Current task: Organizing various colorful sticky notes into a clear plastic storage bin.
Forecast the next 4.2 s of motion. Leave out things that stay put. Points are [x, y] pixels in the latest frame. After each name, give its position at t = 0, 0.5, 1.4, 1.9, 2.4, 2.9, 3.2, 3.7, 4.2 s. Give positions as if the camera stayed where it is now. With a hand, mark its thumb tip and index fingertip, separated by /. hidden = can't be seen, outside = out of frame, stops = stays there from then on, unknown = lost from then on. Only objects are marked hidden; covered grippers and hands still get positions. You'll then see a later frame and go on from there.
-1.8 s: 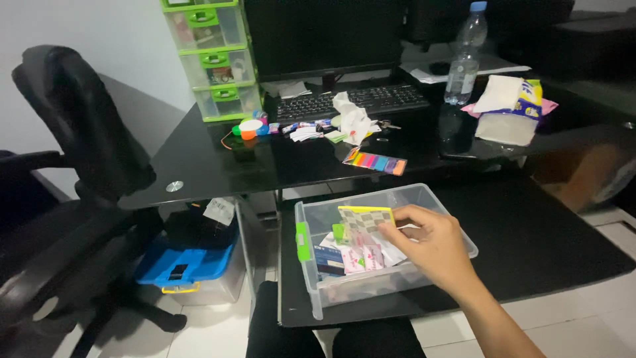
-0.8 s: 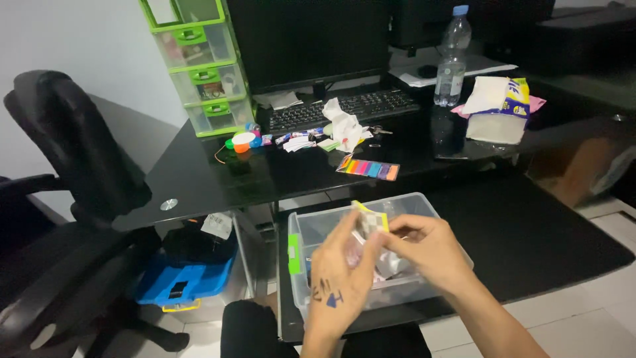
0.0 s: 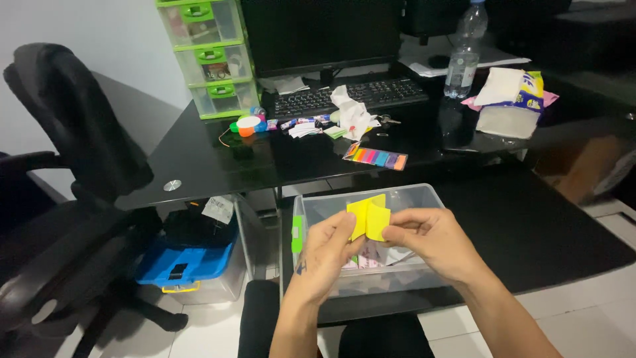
yellow sticky note pad with checkered backing: [367, 217] [372, 217] [377, 225] [373, 227] [375, 231] [373, 227] [376, 231] [376, 225] [377, 232]
left hand: [350, 216]/[368, 231] [361, 223]/[374, 228] [381, 237]/[386, 215] [382, 238]/[387, 223] [386, 246]/[384, 216] [383, 240]/[385, 217] [387, 248]/[385, 215] [379, 237]/[385, 213] [383, 246]/[383, 213]

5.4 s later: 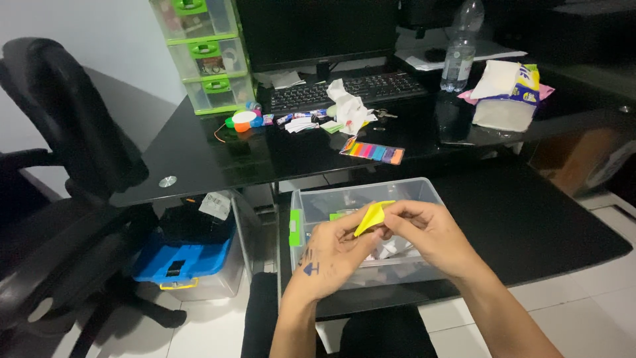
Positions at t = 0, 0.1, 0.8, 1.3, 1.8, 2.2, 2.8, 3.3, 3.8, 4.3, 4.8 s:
yellow sticky note pad with checkered backing: [372, 217] [373, 217] [359, 206] [358, 204] [369, 207] [378, 200] [373, 211] stops
left hand: [378, 235]/[385, 210] [380, 238]/[385, 207] [327, 200]/[346, 197] [330, 201]/[348, 199] [355, 220]/[363, 203] [366, 225]/[371, 201] [373, 231]/[371, 198] [372, 232]/[372, 202] [376, 237]/[374, 201] [373, 232]/[373, 199] [373, 233]/[372, 200]
right hand: [387, 219]/[378, 223] [388, 220]/[381, 225] [423, 198]/[409, 205] [424, 190]/[411, 203] [378, 223]/[380, 203] [383, 222]/[380, 203] [390, 218]/[383, 215] [392, 216]/[382, 211] [383, 223]/[376, 213] [388, 219]/[380, 211] [391, 217]/[380, 209]

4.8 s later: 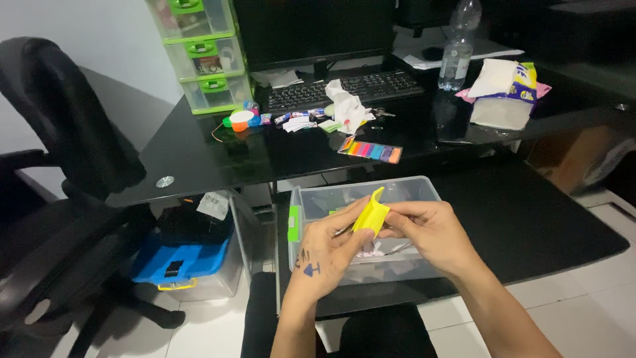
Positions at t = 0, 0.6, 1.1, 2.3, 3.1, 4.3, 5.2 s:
yellow sticky note pad with checkered backing: [372, 214] [370, 213] [371, 214] [369, 202] [363, 211] [412, 242] [412, 242]
clear plastic packet of colorful index tabs: [370, 150] [370, 150] [370, 150] [370, 150] [370, 150] [363, 148] [355, 208]
left hand: [371, 232]/[369, 199] [371, 231]/[370, 198] [377, 234]/[377, 199] [369, 224]/[361, 186] [360, 215]/[360, 202] [344, 213]/[333, 190] [322, 205]/[332, 196]
right hand: [388, 215]/[378, 207] [389, 213]/[376, 206] [384, 218]/[377, 214] [382, 219]/[374, 202] [382, 212]/[375, 212] [354, 148]/[363, 146] [384, 225]/[381, 184]

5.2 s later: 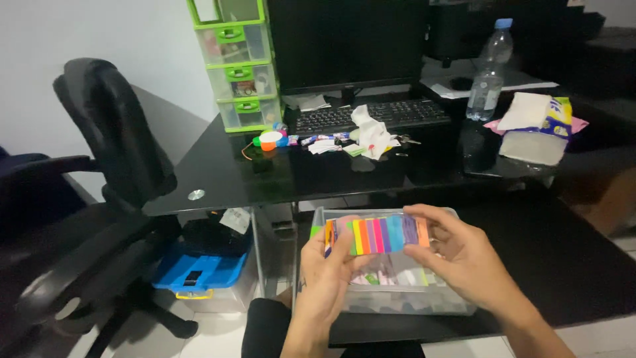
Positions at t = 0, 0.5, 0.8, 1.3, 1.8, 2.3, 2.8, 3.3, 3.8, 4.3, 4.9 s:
clear plastic packet of colorful index tabs: [378, 235] [381, 232] [387, 240] [390, 243] [391, 245] [389, 233] [367, 227] [349, 222] [366, 225] [371, 229] [369, 196]
strip of seven neon sticky tabs: hidden hidden hidden hidden hidden [392, 233] [369, 229] [351, 222] [368, 226] [373, 229] [374, 195]
left hand: [345, 228]/[354, 220] [354, 232]/[358, 220] [364, 239]/[367, 224] [365, 242]/[368, 228] [364, 241]/[366, 226] [362, 245]/[398, 250] [373, 248]/[378, 233] [349, 241]/[350, 229] [366, 243]/[366, 224] [363, 241]/[369, 226] [328, 194]/[338, 193]
right hand: [405, 253]/[404, 212] [415, 233]/[419, 195] [411, 242]/[425, 194] [414, 242]/[412, 215] [420, 241]/[419, 237] [422, 259]/[423, 248] [406, 267]/[401, 256] [414, 256]/[407, 245] [421, 248]/[410, 246] [422, 245]/[414, 244] [405, 215]/[401, 217]

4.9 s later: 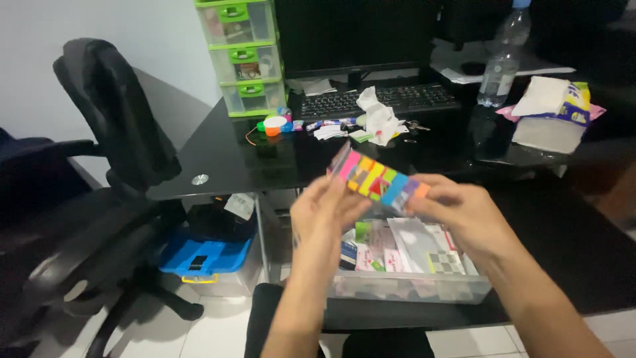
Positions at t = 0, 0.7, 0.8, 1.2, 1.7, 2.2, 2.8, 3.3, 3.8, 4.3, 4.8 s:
clear plastic packet of colorful index tabs: [378, 182] [382, 198] [388, 206] [392, 217] [383, 214] [351, 176] [336, 154] [330, 153] stops
strip of seven neon sticky tabs: [383, 182] [398, 199] [405, 207] [417, 218] [437, 216] [465, 197] [452, 204] [428, 204] [411, 202] [401, 198] [393, 197]
left hand: [335, 180]/[346, 180] [350, 201]/[349, 191] [353, 210]/[355, 199] [350, 219]/[359, 207] [341, 216]/[351, 205] [313, 183]/[318, 173] [327, 137]/[302, 132] [380, 210]/[384, 194] [402, 222]/[407, 215] [392, 218]/[397, 217] [386, 217]/[391, 215]
right hand: [415, 203]/[410, 205] [442, 197]/[434, 209] [453, 203]/[444, 218] [468, 213]/[455, 228] [489, 211]/[473, 220] [516, 204]/[495, 209] [506, 204]/[482, 202] [476, 203]/[458, 200] [456, 208]/[447, 206] [416, 243]/[411, 188] [421, 238]/[431, 182]

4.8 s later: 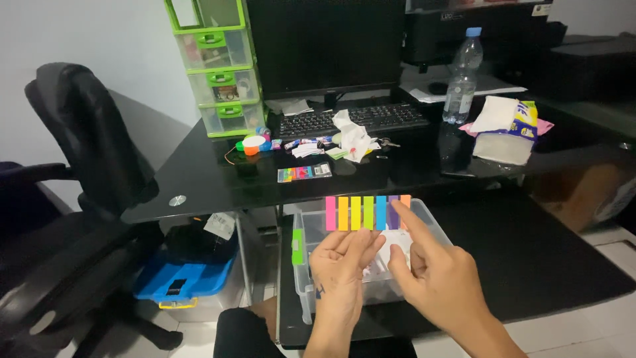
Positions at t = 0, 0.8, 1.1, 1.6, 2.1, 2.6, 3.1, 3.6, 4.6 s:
strip of seven neon sticky tabs: [369, 213] [376, 213] [384, 217] [363, 213] [377, 227] [367, 220] [385, 267] [394, 229] [427, 242]
left hand: [363, 233]/[367, 230] [361, 234]/[370, 228] [368, 238]/[374, 231] [350, 230]/[355, 220] [377, 244]/[369, 226] [352, 237]/[347, 221] [366, 248]/[371, 219] [362, 239]/[357, 216] [355, 258]/[358, 244]
right hand: [395, 251]/[401, 198] [375, 265]/[384, 218] [358, 285]/[360, 219] [408, 236]/[417, 196] [392, 252]/[396, 204] [380, 269]/[379, 223] [400, 252]/[399, 221] [422, 226]/[416, 215] [450, 245]/[453, 229]

